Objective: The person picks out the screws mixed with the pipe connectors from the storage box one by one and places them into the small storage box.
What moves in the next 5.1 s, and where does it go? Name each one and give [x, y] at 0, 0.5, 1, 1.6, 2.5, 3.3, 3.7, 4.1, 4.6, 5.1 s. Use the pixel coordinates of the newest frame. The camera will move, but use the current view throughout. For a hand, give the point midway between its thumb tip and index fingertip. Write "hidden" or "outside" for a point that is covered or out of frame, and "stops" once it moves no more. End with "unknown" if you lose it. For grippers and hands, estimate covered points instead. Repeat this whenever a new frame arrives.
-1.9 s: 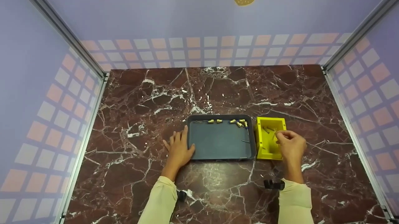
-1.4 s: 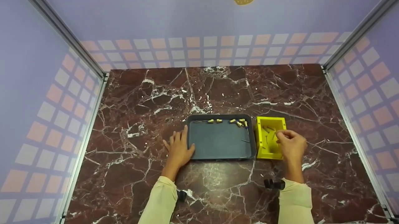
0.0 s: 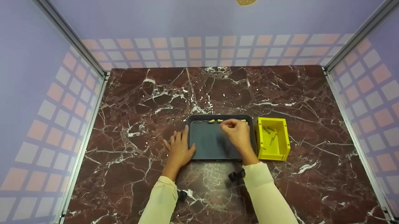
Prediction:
thin dark metal screw: [198, 123] [198, 123] [198, 123] [198, 123] [198, 125] [203, 128] [208, 129] [220, 128] [243, 127] [273, 126]
right hand: [219, 122] [207, 119] [200, 118] [197, 120] [199, 124] [204, 126] [210, 127] [222, 126] [244, 126] [273, 125]

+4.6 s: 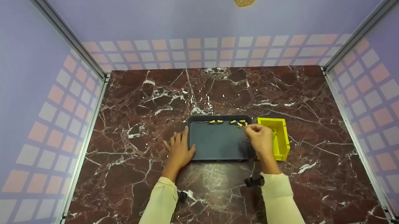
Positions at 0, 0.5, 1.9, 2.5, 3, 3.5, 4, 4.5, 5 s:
thin dark metal screw: [243, 128] [273, 126] [276, 134] hidden hidden hidden hidden hidden hidden
right hand: [243, 126] [272, 125] [276, 130] [260, 132] [250, 132] [233, 132] [220, 127] [213, 125] [206, 122]

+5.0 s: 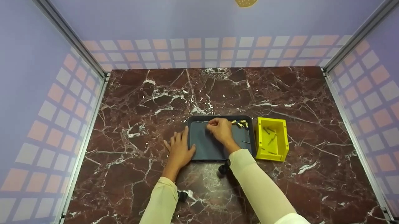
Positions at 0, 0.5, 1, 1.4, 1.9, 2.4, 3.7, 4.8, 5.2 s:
thin dark metal screw: [199, 122] [199, 122] [199, 122] [199, 123] [199, 123] [199, 126] [212, 126] [261, 132] [274, 131]
right hand: [206, 122] [200, 122] [199, 121] [199, 122] [199, 121] [200, 124] [212, 125] [259, 131] [273, 131]

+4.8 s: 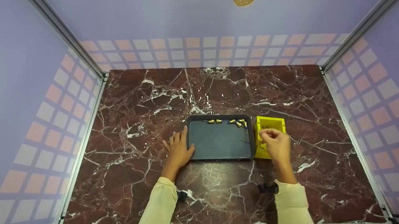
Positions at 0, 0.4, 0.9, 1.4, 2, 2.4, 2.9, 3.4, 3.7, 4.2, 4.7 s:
thin dark metal screw: [259, 131] [272, 130] [273, 130] [273, 131] hidden hidden hidden hidden hidden hidden hidden
right hand: [258, 130] [272, 129] [273, 130] [272, 129] [269, 130] [256, 130] [237, 128] [220, 125] [213, 123] [205, 121] [203, 119]

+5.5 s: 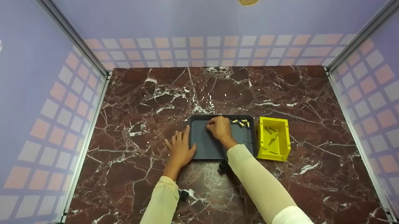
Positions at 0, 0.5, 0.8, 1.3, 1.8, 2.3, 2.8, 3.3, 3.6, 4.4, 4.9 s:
thin dark metal screw: hidden hidden hidden hidden hidden hidden [202, 126] [204, 126] [210, 124] [223, 121] [241, 116]
right hand: [205, 122] [203, 123] [203, 124] [203, 125] [204, 124] [204, 120] [204, 123] [206, 125] [208, 125] [224, 121] [243, 117]

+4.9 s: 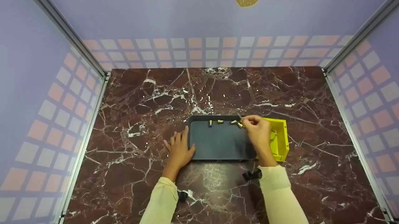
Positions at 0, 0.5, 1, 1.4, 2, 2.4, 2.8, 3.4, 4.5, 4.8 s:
thin dark metal screw: [240, 116] [269, 116] [280, 122] [282, 126] [281, 128] hidden hidden hidden hidden hidden
thin dark metal screw: [246, 142] [246, 142] [246, 142] [246, 142] [246, 142] [246, 142] [246, 142] [246, 142] [241, 139] [244, 133]
right hand: [241, 118] [269, 117] [282, 124] [283, 127] [281, 126] [274, 126] [260, 130] [247, 132] [238, 135] [241, 131]

